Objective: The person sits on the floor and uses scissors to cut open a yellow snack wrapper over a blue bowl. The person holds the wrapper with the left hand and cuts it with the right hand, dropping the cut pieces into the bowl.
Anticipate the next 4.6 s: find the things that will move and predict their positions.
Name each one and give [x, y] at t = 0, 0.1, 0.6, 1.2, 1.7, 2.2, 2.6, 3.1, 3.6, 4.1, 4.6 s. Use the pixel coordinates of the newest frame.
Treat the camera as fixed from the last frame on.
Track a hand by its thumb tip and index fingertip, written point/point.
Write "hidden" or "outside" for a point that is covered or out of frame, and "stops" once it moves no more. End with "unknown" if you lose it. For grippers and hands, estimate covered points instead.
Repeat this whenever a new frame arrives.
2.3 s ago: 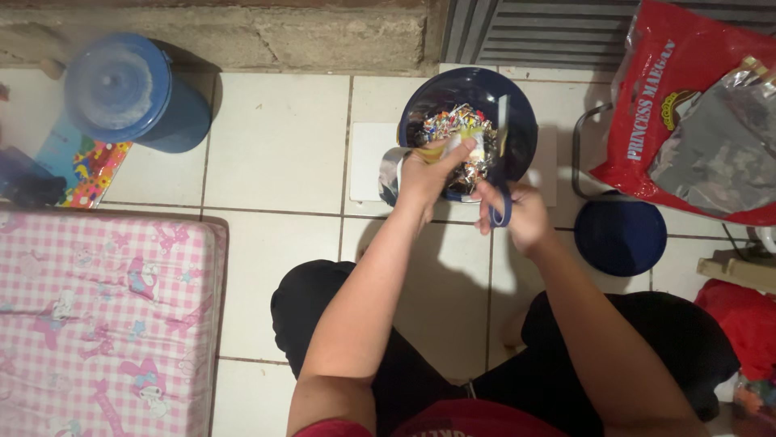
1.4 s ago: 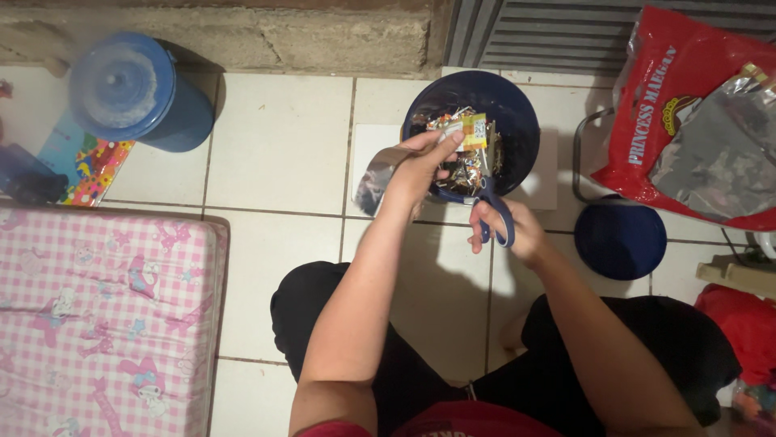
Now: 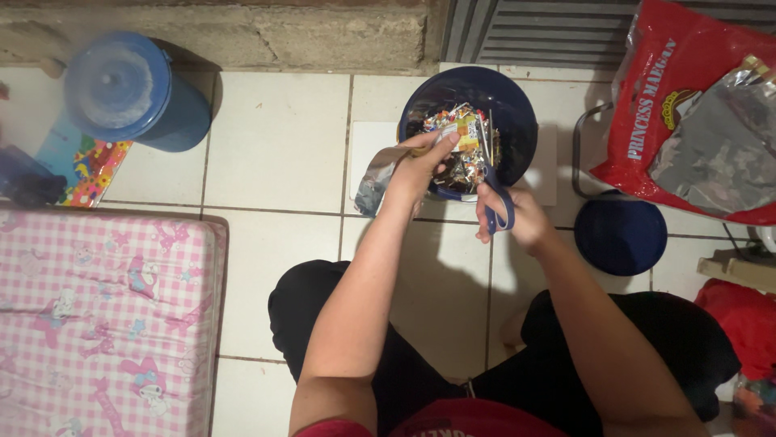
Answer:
blue-handled scissors: [490, 178] [487, 181] [486, 180] [487, 173] [482, 182] [483, 179] [486, 172] [479, 182] [480, 179] [483, 171] [532, 150]
yellow and silver snack wrapper: [424, 146] [424, 144] [426, 146] [427, 148] [426, 146] [424, 148] [427, 150] [424, 147] [422, 148] [424, 148] [448, 166]
left hand: [456, 138]/[455, 134] [453, 135]/[451, 134] [463, 139]/[461, 135] [465, 145]/[467, 143] [457, 137]/[453, 133] [461, 140]/[460, 135] [465, 148]/[466, 143] [457, 137]/[449, 134] [461, 142]/[457, 137] [460, 146]/[455, 139] [488, 168]/[487, 159]
right hand: [484, 185]/[482, 216] [480, 194]/[478, 217] [476, 193]/[478, 219] [476, 189]/[482, 215] [475, 197]/[472, 220] [470, 198]/[478, 221] [475, 190]/[480, 215] [472, 197]/[471, 221] [469, 198]/[475, 221] [471, 189]/[480, 216] [502, 172]/[501, 171]

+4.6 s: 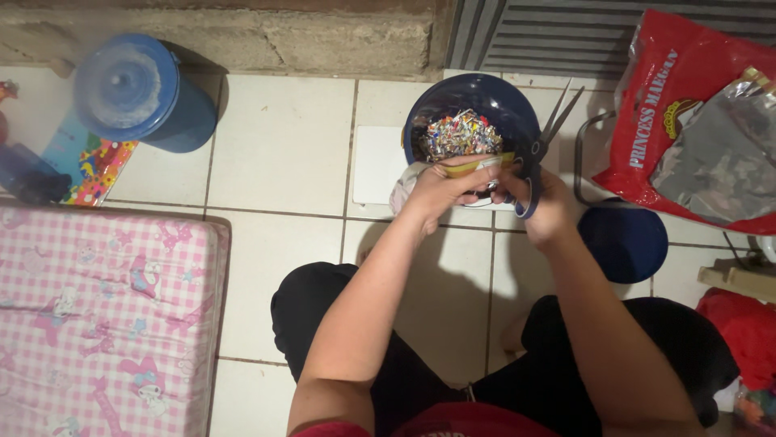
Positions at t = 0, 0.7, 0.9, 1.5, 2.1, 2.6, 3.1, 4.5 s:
blue-handled scissors: [535, 154] [487, 188] [487, 187] [489, 176] [484, 185] [484, 183] [487, 177] [487, 185]
yellow and silver snack wrapper: [452, 169] [431, 151] [432, 152] [432, 154] [427, 152] stops
left hand: [491, 172]/[491, 163] [467, 148]/[464, 142] [468, 148]/[465, 144] [470, 151]/[473, 153] [464, 146]/[463, 142] [468, 150]/[472, 153] [469, 151]/[469, 157] [467, 142]/[465, 137]
right hand: [505, 176]/[504, 175] [478, 201]/[472, 222] [479, 198]/[476, 222] [479, 192]/[484, 218] [475, 198]/[475, 223] [475, 199]/[479, 223] [475, 193]/[486, 221] [478, 199]/[474, 217]

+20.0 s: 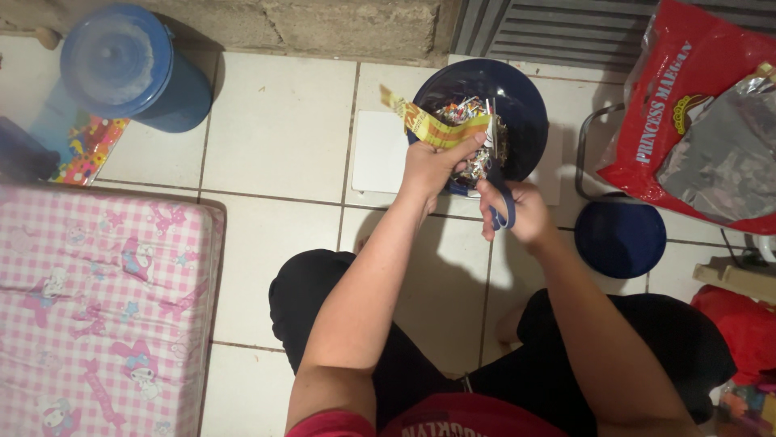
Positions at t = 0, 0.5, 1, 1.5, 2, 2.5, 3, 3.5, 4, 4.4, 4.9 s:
blue-handled scissors: [493, 169] [509, 160] [511, 167] [496, 176] [495, 176] [497, 170] [499, 172] [491, 173] [495, 163] [511, 147] [489, 200]
yellow and silver snack wrapper: [435, 131] [448, 137] [435, 133] [435, 139] [437, 138] [436, 141] [433, 140] [435, 140] [433, 142] [441, 164] [382, 161]
left hand: [483, 140]/[480, 136] [482, 146]/[479, 145] [473, 134]/[472, 127] [473, 131]/[469, 123] [474, 133]/[470, 125] [476, 134]/[475, 126] [471, 130]/[467, 124] [475, 133]/[470, 127] [475, 137]/[473, 130] [474, 164]/[475, 162] [405, 167]/[405, 163]
right hand: [481, 184]/[484, 210] [493, 178]/[486, 185] [496, 193]/[490, 195] [486, 189]/[480, 208] [484, 189]/[480, 210] [484, 186]/[485, 210] [491, 184]/[484, 206] [477, 189]/[480, 213] [485, 175]/[484, 202] [485, 168]/[478, 165] [485, 223]/[490, 216]

